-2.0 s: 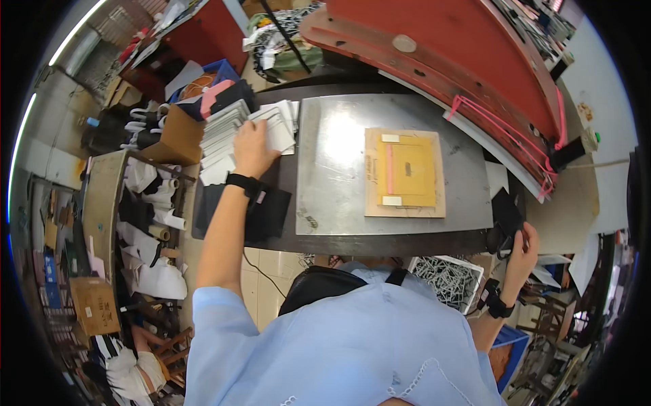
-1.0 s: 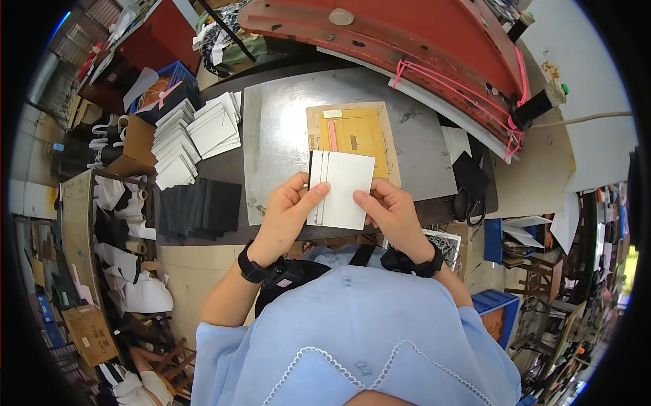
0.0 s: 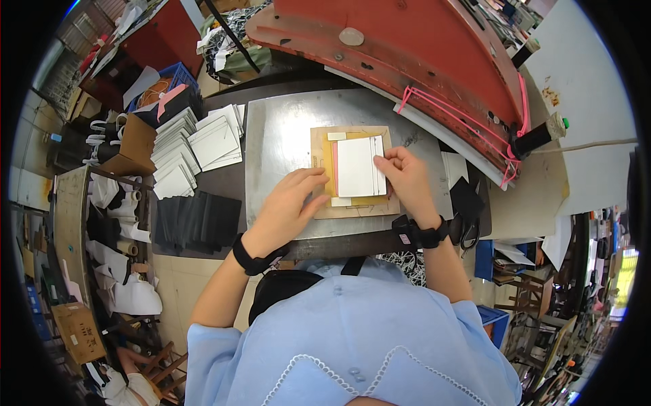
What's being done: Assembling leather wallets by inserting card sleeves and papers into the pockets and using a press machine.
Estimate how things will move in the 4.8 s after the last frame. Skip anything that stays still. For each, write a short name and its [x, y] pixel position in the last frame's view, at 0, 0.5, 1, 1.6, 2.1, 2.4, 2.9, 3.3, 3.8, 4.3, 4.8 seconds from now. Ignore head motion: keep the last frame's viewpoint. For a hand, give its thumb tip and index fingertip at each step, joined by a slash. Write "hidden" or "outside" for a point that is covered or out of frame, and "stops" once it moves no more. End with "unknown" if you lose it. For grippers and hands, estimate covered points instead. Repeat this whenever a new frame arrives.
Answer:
left hand: [326, 199]/[325, 178] [337, 191]/[337, 162] [337, 191]/[338, 158] [340, 189]/[341, 159] [343, 193]/[349, 162] [339, 189]/[347, 162] [342, 189]/[351, 162] [342, 190]/[352, 163] [343, 190]/[352, 163] [347, 191]/[355, 163] [335, 189]/[347, 161]
right hand: [378, 160]/[379, 163] [372, 161]/[375, 164] [372, 162]/[376, 165] [371, 161]/[377, 165] [371, 166]/[376, 162] [375, 180]/[381, 164] [373, 181]/[378, 164] [372, 172]/[378, 156] [371, 170]/[372, 151] [376, 172]/[377, 157] [370, 174]/[372, 159]

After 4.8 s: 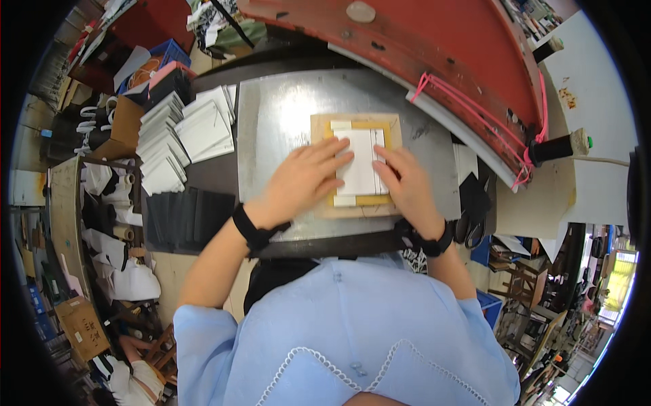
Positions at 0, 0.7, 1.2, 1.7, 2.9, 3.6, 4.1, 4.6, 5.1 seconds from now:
red swing press head: [427, 30] [427, 30] [427, 30] [427, 30] [431, 29] [384, 89] [375, 87] [373, 91] [400, 95]
left hand: [337, 184]/[351, 153] [342, 186]/[350, 152] [341, 186]/[350, 153] [338, 186]/[348, 154] [351, 273]/[364, 257] [272, 366]/[330, 274] [233, 310]/[290, 270] [216, 328]/[288, 264] [441, 332]/[458, 231]
right hand: [376, 168]/[379, 150] [368, 173]/[368, 146] [364, 179]/[362, 148] [367, 195]/[364, 174] [530, 156]/[546, 143] [580, 168]/[568, 136] [569, 168]/[556, 160] [567, 169]/[554, 151] [588, 154]/[590, 139]

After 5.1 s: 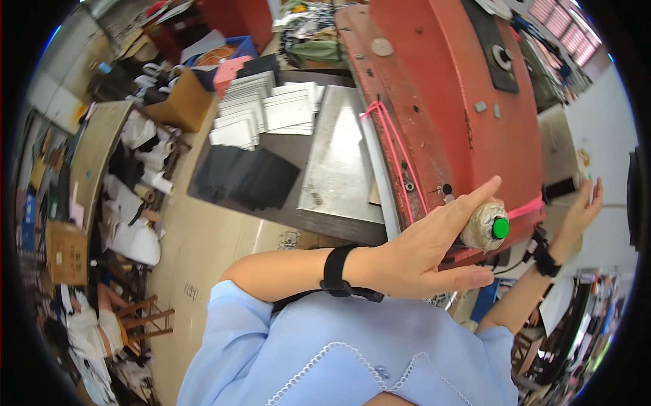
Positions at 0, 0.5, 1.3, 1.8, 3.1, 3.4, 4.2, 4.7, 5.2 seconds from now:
black card wallet with white backing: [414, 167] [414, 167] [410, 165] [411, 165] [388, 191] [379, 193] [263, 176] [280, 180] [277, 181]
red swing press head: [451, 114] [470, 106] [473, 82] stops
thin rectangular leather trim: hidden hidden hidden hidden [423, 161] [423, 161] [429, 162] [477, 250] hidden
left hand: [474, 279]/[486, 188] [383, 206]/[388, 193] [385, 188]/[390, 179] [392, 173]/[392, 158] [370, 191]/[370, 162] [361, 194]/[362, 166] [254, 183]/[245, 165] [283, 171]/[282, 158] [292, 151]/[288, 139]
right hand: [588, 181]/[591, 172] [544, 202]/[557, 184] [405, 199]/[410, 182] [404, 194]/[411, 174] [417, 196]/[414, 189] [409, 196]/[407, 187] [421, 189]/[423, 184] [477, 269]/[475, 261] [467, 273]/[470, 264]

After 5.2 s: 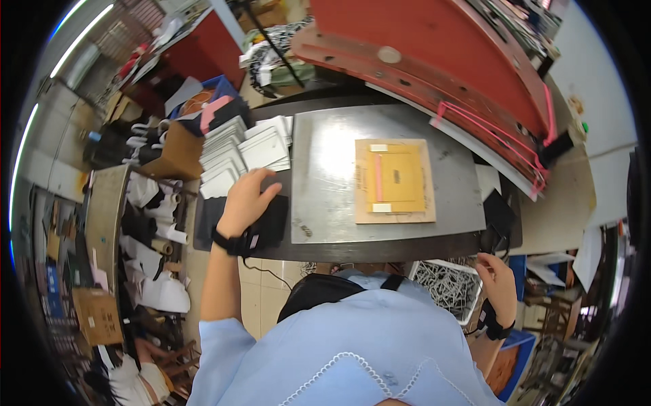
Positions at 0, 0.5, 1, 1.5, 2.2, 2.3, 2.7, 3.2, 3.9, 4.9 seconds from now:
black card wallet with white backing: [262, 149] [267, 162] [370, 260] [389, 232] [394, 178] stops
left hand: [278, 188]/[272, 177] [256, 159]/[251, 149] [370, 255]/[380, 224] [376, 213]/[380, 203] [373, 200]/[375, 180] [374, 199]/[377, 177] [375, 199]/[378, 171] [375, 203]/[377, 173] [375, 203]/[377, 174] [382, 204]/[385, 178]
right hand: [479, 267]/[481, 256] [433, 247]/[432, 236] [394, 242]/[388, 229] [413, 227]/[404, 228] [412, 175]/[414, 178] [411, 175]/[413, 178] [410, 175]/[410, 176] [411, 175]/[411, 175] [412, 182]/[414, 167] [409, 181]/[411, 165]

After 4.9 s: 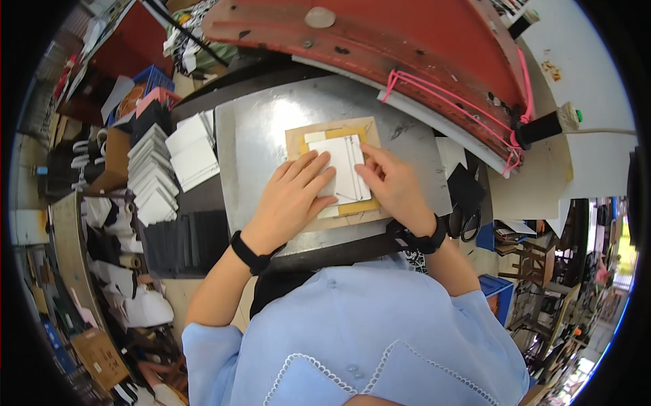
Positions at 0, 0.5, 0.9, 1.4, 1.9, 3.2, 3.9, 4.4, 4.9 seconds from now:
red swing press head: [389, 28] [389, 28] [389, 28] [389, 28] [389, 28] [375, 76] [326, 114] [327, 121] [365, 100]
left hand: [331, 201]/[331, 171] [330, 202]/[339, 172] [331, 201]/[339, 170] [331, 198]/[335, 168] [330, 199]/[336, 171] [420, 346]/[419, 245] [193, 333]/[234, 294] [172, 352]/[235, 296] [409, 352]/[409, 233]
right hand: [360, 170]/[362, 148] [357, 178]/[353, 159] [359, 179]/[351, 156] [363, 198]/[351, 178] [365, 213]/[349, 195] [579, 146]/[579, 125] [561, 168]/[539, 150] [557, 170]/[533, 153] [585, 148]/[584, 127]

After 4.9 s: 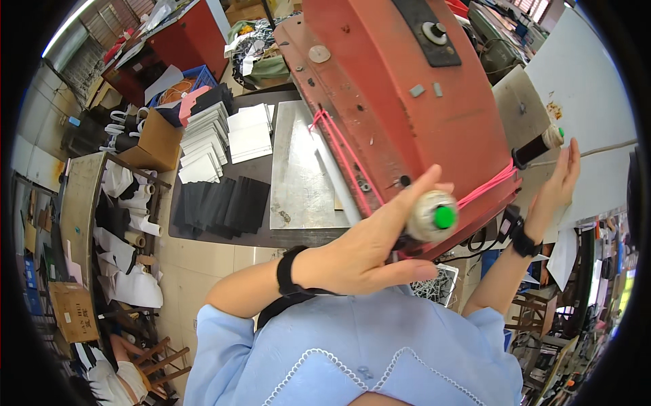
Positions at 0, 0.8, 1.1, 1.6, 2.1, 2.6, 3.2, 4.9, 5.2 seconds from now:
black card wallet with white backing: hidden [371, 169] [371, 166] [397, 134] [362, 178] [371, 190] [361, 206] [249, 208] hidden
black card wallet with white backing: [250, 142] [250, 142] [250, 142] [250, 142] [250, 142] [250, 142] [250, 142] [245, 134] [315, 175]
red swing press head: [402, 107] [427, 67] stops
left hand: [431, 280]/[429, 167] [361, 192]/[365, 177] [356, 189]/[366, 174] [346, 164]/[346, 147] [349, 176]/[353, 169] [356, 187]/[364, 180] [348, 208]/[353, 191] [234, 141]/[234, 127] [299, 178]/[293, 175]
right hand: [566, 148]/[567, 137] [437, 192]/[450, 173] [387, 194]/[384, 177] [433, 144]/[422, 142] [460, 199]/[452, 189] [475, 275]/[481, 268] [395, 202]/[391, 200] [393, 212]/[387, 206] [379, 205]/[370, 199]

